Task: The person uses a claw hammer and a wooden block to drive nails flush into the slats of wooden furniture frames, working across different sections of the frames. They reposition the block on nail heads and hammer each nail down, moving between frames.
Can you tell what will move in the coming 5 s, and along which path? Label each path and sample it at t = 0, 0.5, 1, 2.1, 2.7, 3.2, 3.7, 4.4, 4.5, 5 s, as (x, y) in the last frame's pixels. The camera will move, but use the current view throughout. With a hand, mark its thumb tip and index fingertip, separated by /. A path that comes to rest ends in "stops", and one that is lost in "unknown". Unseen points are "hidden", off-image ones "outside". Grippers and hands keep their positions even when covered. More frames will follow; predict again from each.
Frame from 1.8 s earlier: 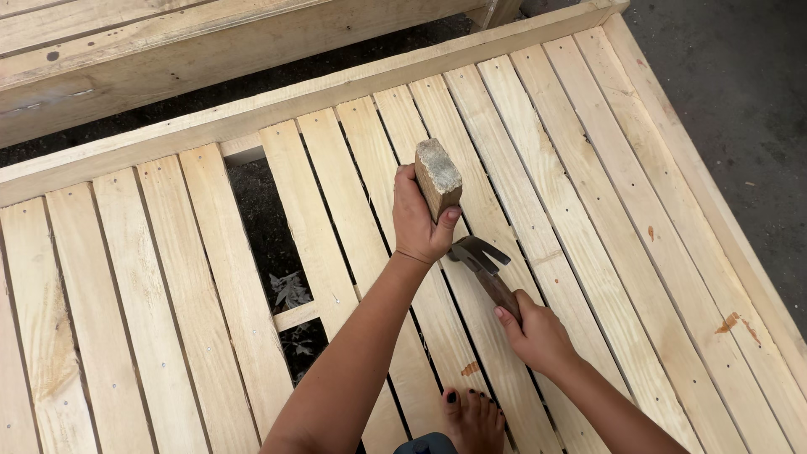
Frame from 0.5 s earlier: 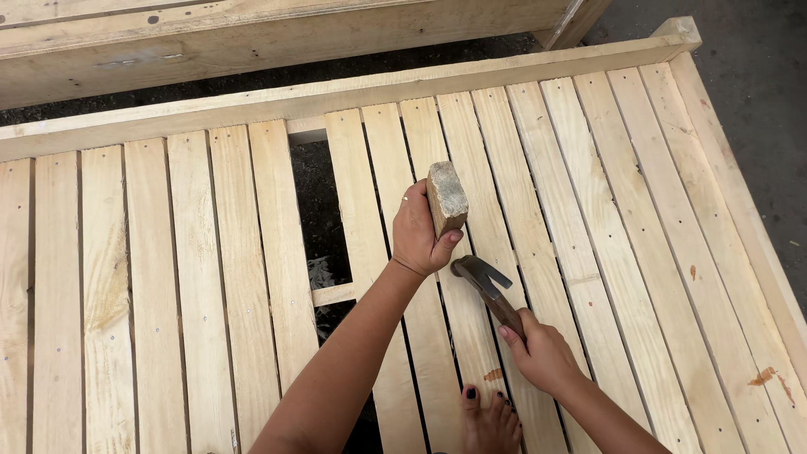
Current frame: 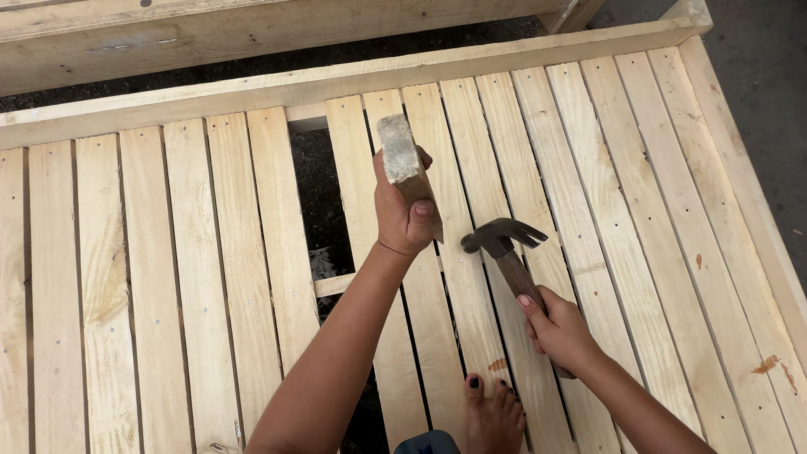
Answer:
claw hammer with wooden handle: (517, 276) (598, 189) (517, 214) (474, 286) (430, 294) (623, 282) (570, 285) (658, 265) (696, 270) (623, 290)
tapered wooden block: (411, 174) (356, 216) (410, 215) (356, 196) (276, 220) (490, 189) (604, 116) (709, 78) (699, 88) (697, 111)
left hand: (423, 207)/(403, 151) (371, 246)/(352, 187) (431, 248)/(397, 189) (372, 241)/(350, 165) (283, 245)/(283, 192) (523, 194)/(512, 169) (629, 140)/(618, 95) (705, 121)/(692, 89) (705, 124)/(699, 95) (696, 137)/(694, 118)
right hand: (523, 297)/(524, 313) (608, 255)/(579, 244) (524, 254)/(538, 263) (483, 310)/(494, 322) (441, 317)/(459, 318) (598, 305)/(600, 314) (566, 303)/(580, 311) (652, 282)/(653, 306) (688, 287)/(691, 312) (612, 302)/(613, 320)

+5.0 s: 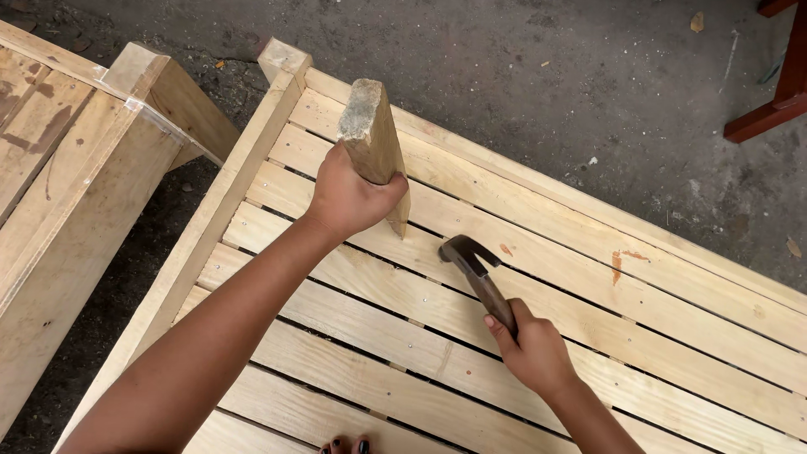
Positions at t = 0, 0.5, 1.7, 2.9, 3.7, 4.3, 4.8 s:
claw hammer with wooden handle: (489, 294) (515, 246) (529, 243) (640, 348) (765, 317) (726, 428) (669, 428)
tapered wooden block: (377, 151) (393, 143) (409, 143) (580, 208) (579, 212) (610, 236) (641, 237)
left hand: (399, 175)/(382, 154) (416, 174)/(392, 126) (430, 172)/(387, 96) (588, 239)/(594, 189) (589, 247)/(588, 188) (608, 263)/(631, 209) (629, 266)/(655, 207)
right hand: (491, 320)/(506, 325) (510, 273)/(520, 287) (518, 255)/(517, 271) (618, 357)/(617, 372) (725, 330)/(710, 345) (693, 439)/(673, 436) (653, 445)/outside

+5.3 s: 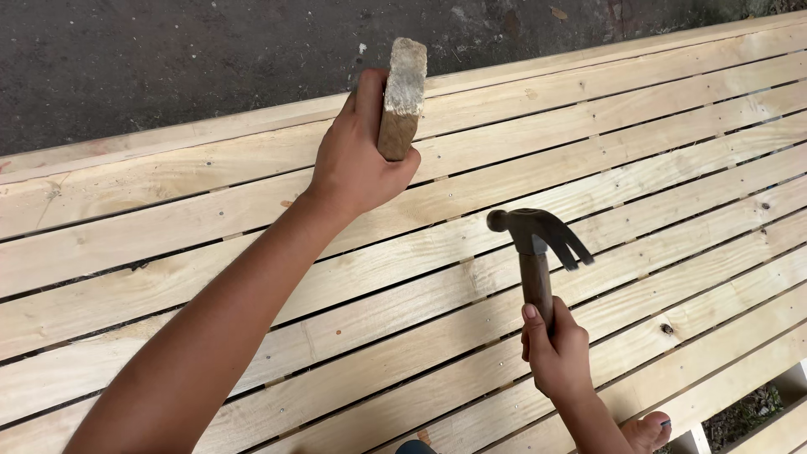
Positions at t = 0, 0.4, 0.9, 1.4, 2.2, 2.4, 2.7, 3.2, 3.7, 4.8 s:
claw hammer with wooden handle: (536, 280) (541, 280) outside (651, 184) (603, 149) (617, 144) (619, 181) (610, 176) (574, 131) (745, 124)
tapered wooden block: (400, 113) (410, 158) (614, 81) (609, 91) (596, 29) outside (592, 33) (598, 65) (568, 51) (674, 36)
left hand: (406, 146)/(390, 81) (422, 186)/(410, 120) (634, 126)/(618, 18) (633, 119)/(607, 45) (617, 44)/outside (625, 12)/outside (611, 51)/(598, 28) (606, 86)/(605, 40) (582, 73)/(574, 64) (683, 56)/(691, 10)
right hand: (526, 305)/(528, 323) (540, 303)/(543, 325) outside (650, 202)/(648, 225) (601, 162)/(604, 175) (619, 153)/(613, 179) (598, 183)/(603, 197) (593, 180)/(600, 194) (569, 141)/(578, 158) (736, 132)/(717, 153)

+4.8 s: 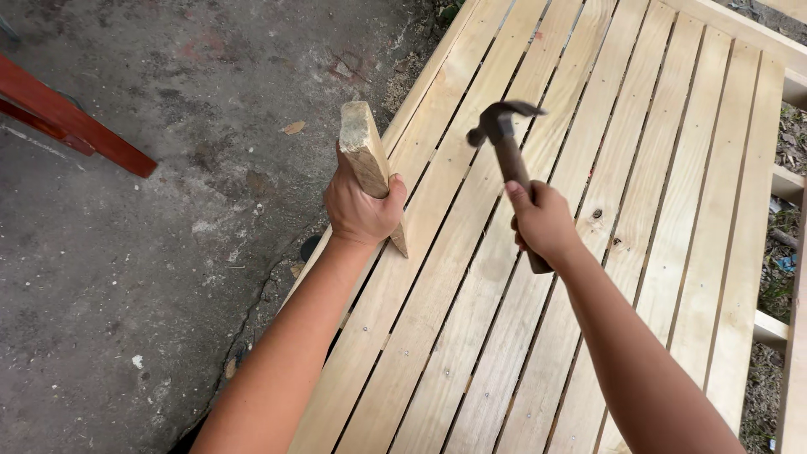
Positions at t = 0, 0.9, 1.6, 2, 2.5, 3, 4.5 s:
claw hammer with wooden handle: (512, 166) (625, 176) (712, 152) (578, 226) (638, 246) (643, 268) (718, 326)
tapered wooden block: (371, 169) (484, 192) (490, 229) (502, 248) (560, 235) (563, 232) (645, 237)
left hand: (397, 177)/(361, 136) (502, 203)/(480, 158) (511, 244)/(498, 236) (525, 260)/(508, 231) (583, 251)/(569, 231) (583, 241)/(572, 225) (662, 254)/(651, 240)
right hand: (511, 183)/(515, 205) (606, 210)/(596, 225) (705, 193)/(705, 198) (576, 240)/(577, 262) (638, 258)/(631, 283) (642, 282)/(641, 302) (716, 330)/(711, 347)

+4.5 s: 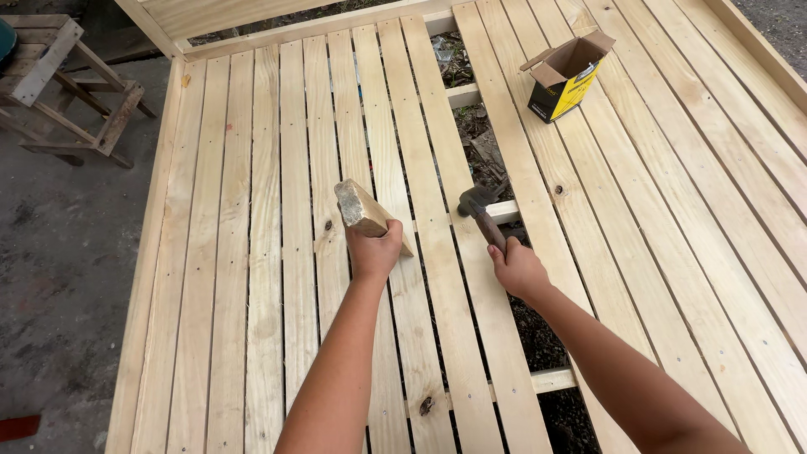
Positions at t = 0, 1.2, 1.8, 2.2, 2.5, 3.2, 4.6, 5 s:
claw hammer with wooden handle: (489, 230) (592, 220) (423, 217) (411, 206) (404, 168) (405, 173) stops
tapered wooden block: (369, 217) (464, 199) (296, 299) (316, 300) (314, 296) (312, 191) (310, 182) (310, 182)
left hand: (389, 220)/(378, 215) (461, 220)/(449, 183) (329, 300)/(325, 266) (335, 313)/(343, 283) (336, 304)/(345, 281) (351, 234)/(346, 187) (370, 170)/(364, 147) (368, 179)/(363, 157)
right hand: (487, 234)/(502, 245) (584, 227)/(585, 252) (423, 248)/(425, 246) (401, 217)/(407, 220) (397, 190)/(412, 165) (423, 223)/(433, 202) (432, 252)/(442, 231) (408, 248)/(428, 244)

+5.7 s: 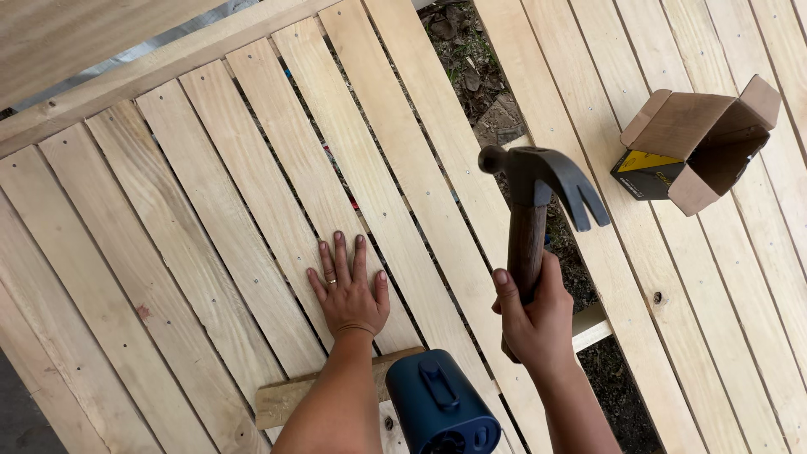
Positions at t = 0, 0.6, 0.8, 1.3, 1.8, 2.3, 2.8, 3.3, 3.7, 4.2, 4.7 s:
claw hammer with wooden handle: (527, 235) (490, 246) (460, 244) (472, 241) (463, 248) (462, 247) (420, 255) (418, 243) (376, 269) (324, 282) (249, 322)
left hand: (379, 272)/(358, 237) (383, 272)/(364, 237) (384, 272)/(365, 237) (390, 277)/(371, 242) (392, 282)/(373, 247) (393, 282)/(371, 246) (394, 270)/(367, 235) (267, 289)/(227, 266) (257, 353)/(214, 339) (257, 350)/(219, 333) (261, 346)/(223, 327)
right hand: (497, 275)/(515, 260) (471, 261)/(489, 250) (457, 267)/(474, 258) (470, 272)/(483, 269) (465, 282)/(486, 277) (463, 278)/(483, 280) (428, 277)/(444, 270) (427, 251)/(446, 250) (394, 265)/(415, 263) (353, 278)/(376, 281) (291, 306)/(314, 295)

